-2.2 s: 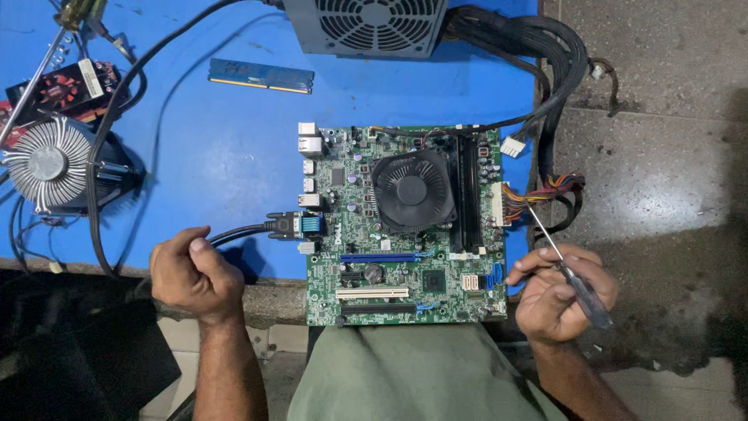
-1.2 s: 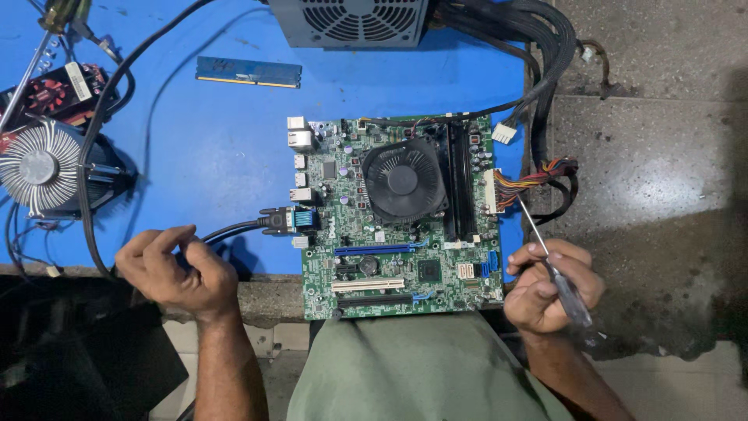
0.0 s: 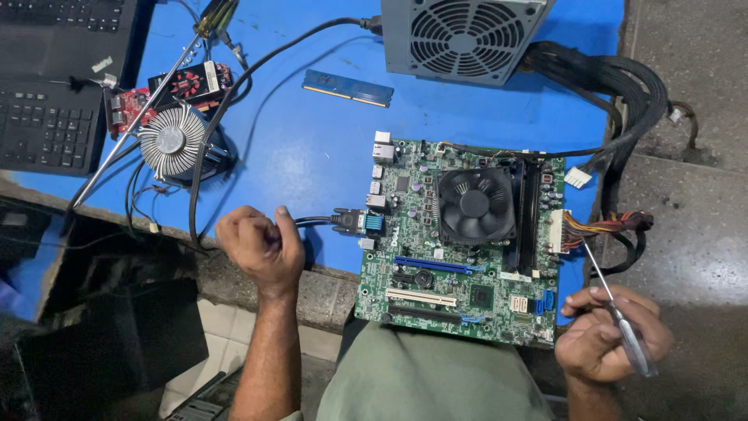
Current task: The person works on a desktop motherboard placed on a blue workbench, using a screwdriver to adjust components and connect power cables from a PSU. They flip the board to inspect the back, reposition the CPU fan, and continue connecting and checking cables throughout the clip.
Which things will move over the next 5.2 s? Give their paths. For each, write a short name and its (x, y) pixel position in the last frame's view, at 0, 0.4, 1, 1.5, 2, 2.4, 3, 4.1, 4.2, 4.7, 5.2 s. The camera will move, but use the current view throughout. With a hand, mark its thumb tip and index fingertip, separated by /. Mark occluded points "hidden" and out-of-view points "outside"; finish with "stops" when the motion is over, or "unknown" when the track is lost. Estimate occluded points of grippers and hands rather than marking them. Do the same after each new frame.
small screwdriver with dark translucent handle: (617, 313) (617, 313) (669, 200) (630, 163) (622, 167) (618, 168) (621, 168) (613, 170) (614, 170) (649, 185) (630, 297)
left hand: (280, 212)/(273, 235) (264, 220)/(271, 230) (277, 217)/(261, 221) (275, 217)/(259, 221) (275, 218)/(261, 221) (278, 215)/(263, 221) (278, 213)/(264, 221) (278, 213)/(265, 221) (277, 214)/(265, 221) (275, 213)/(263, 220) (282, 213)/(274, 234)
right hand: (609, 327)/(629, 300) (610, 326)/(628, 300) (662, 206)/(654, 192) (617, 165)/(613, 153) (607, 169)/(604, 156) (603, 170)/(601, 159) (605, 169)/(603, 157) (600, 171)/(598, 159) (600, 171)/(598, 158) (632, 195)/(633, 176) (591, 304)/(620, 293)

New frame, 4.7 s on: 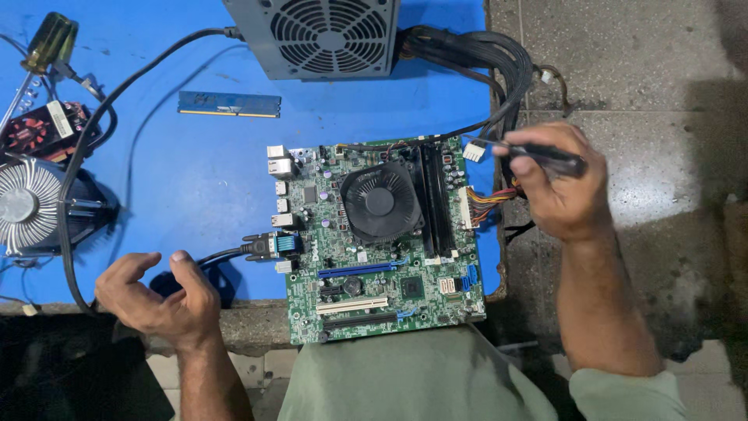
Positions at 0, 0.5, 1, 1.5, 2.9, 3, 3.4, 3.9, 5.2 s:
small screwdriver with dark translucent handle: (528, 151) (537, 258) (535, 254) (532, 250) (525, 248) (524, 247) (526, 247) (538, 248) (537, 239)
left hand: (174, 256)/(161, 267) (178, 256)/(179, 279) (153, 268)/(171, 277) (178, 279)/(191, 272) (175, 260)/(186, 291) (168, 264)/(185, 288) (170, 263)/(185, 287) (137, 119)/(114, 115) (248, 33)/(242, 7)
right hand: (516, 163)/(515, 144) (507, 273)/(529, 256) (508, 272)/(531, 251) (505, 270)/(525, 250) (501, 265)/(519, 245) (500, 264)/(518, 245) (502, 264)/(521, 246) (512, 261)/(534, 241) (509, 248)/(536, 233)

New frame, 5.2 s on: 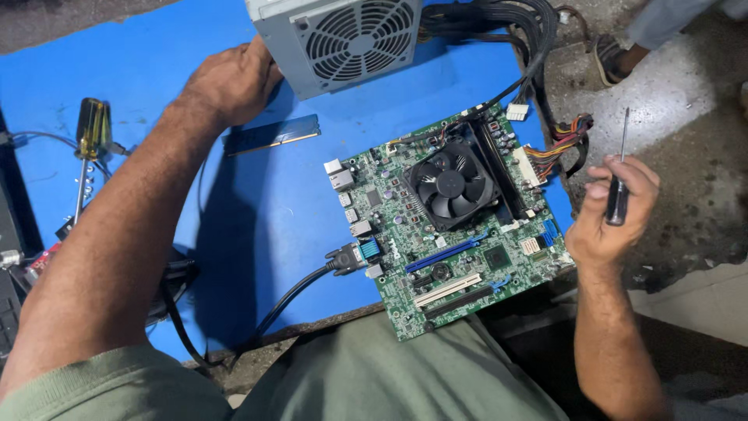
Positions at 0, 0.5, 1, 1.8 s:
left hand: (283, 67)/(269, 44) (285, 68)/(272, 46) (279, 70)/(272, 60) (281, 74)/(269, 56)

